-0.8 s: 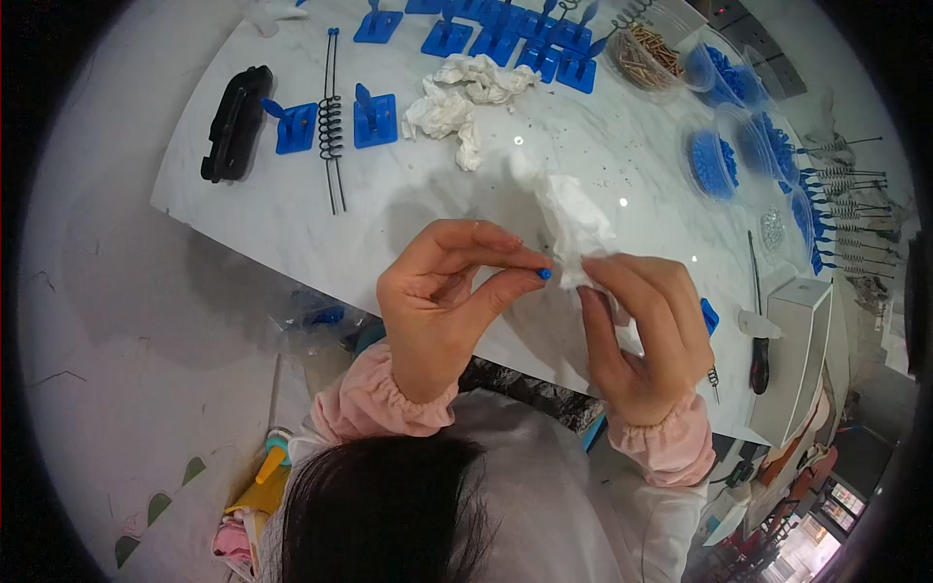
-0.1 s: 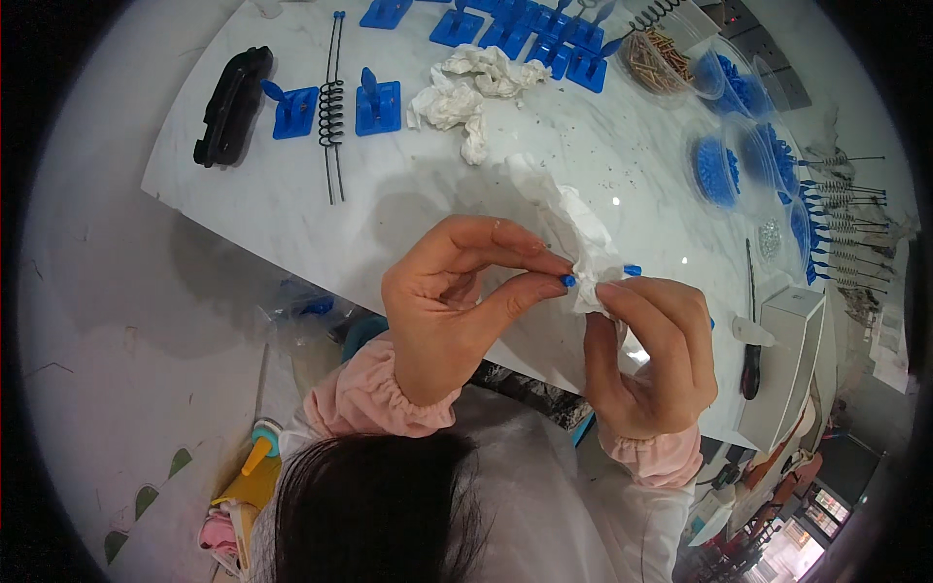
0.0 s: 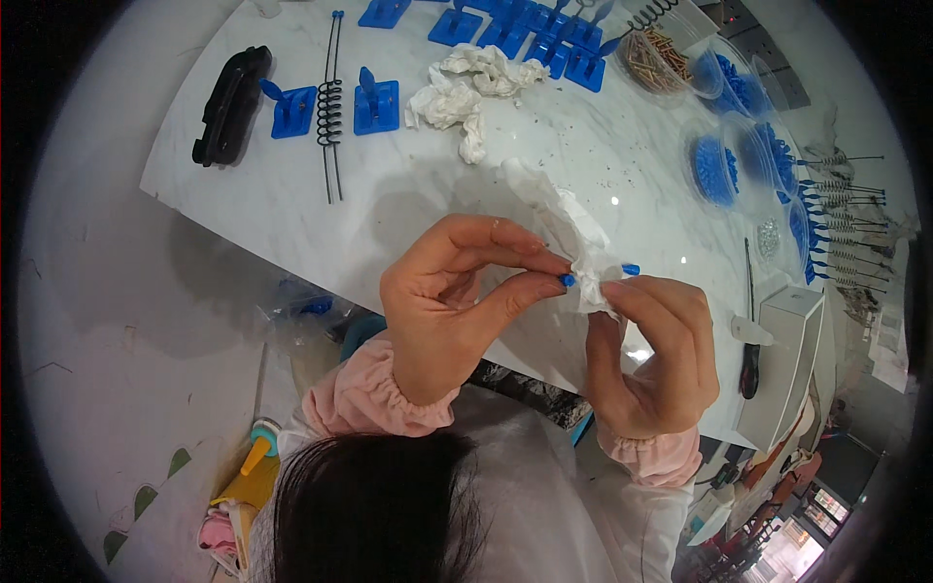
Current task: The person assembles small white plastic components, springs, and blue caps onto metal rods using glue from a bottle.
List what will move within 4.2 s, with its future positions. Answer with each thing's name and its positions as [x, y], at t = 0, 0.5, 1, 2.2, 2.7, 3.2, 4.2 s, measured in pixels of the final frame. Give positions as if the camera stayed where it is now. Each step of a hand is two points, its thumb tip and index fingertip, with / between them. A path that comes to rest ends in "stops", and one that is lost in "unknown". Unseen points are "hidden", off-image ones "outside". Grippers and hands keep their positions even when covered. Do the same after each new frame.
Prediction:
small blue cap: [567, 280] [571, 285] [588, 289] [604, 299] [606, 303] [605, 317] [604, 324]
white tissue sheet: [571, 236] [592, 272] [598, 267] [617, 265] [603, 250] [588, 253] [581, 258]
left hand: [545, 292]/[522, 235] [551, 299]/[535, 238] [563, 309]/[550, 243] [580, 311]/[562, 254] [578, 316]/[561, 255] [576, 323]/[561, 266] [580, 322]/[556, 265]
right hand: [601, 313]/[614, 287] [609, 307]/[632, 266] [610, 307]/[626, 271] [630, 302]/[653, 281] [632, 316]/[644, 290] [629, 318]/[636, 299] [624, 333]/[627, 304]

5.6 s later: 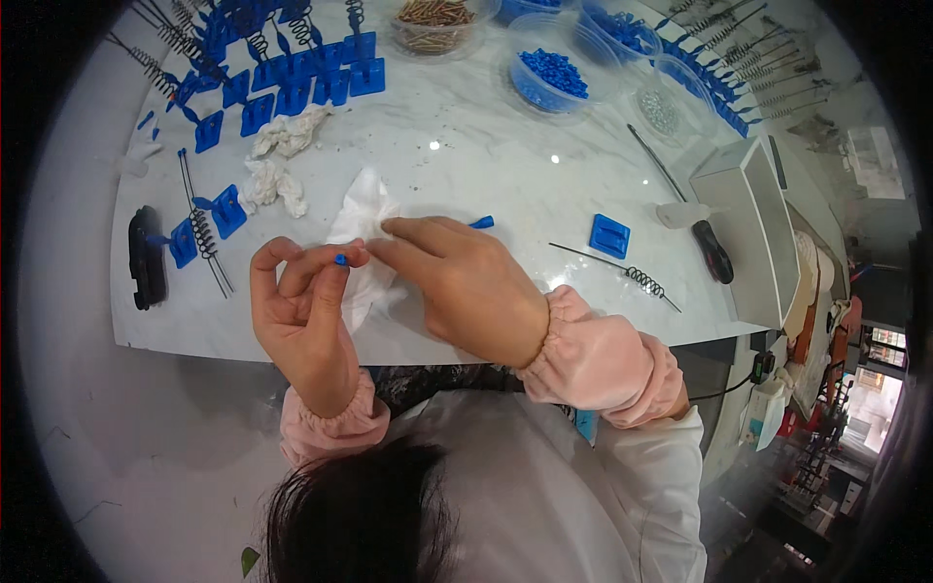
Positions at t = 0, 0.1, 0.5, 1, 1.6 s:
small blue cap: [341, 259] [349, 247] [372, 238] [287, 263] [480, 292]
white tissue sheet: [362, 233] [374, 241] [384, 249] stops
black metal rod with spring coil: [633, 273] [633, 273] [633, 273] [603, 261] [620, 275]
left hand: [331, 268]/[294, 243] [337, 258]/[302, 235] [360, 247]/[319, 224] [282, 275]/[231, 260] [469, 303]/[423, 269]
right hand: [424, 275]/[381, 240] [431, 278]/[384, 236] [478, 260]/[458, 227] [603, 263]/[603, 251] [635, 244]/[630, 223]

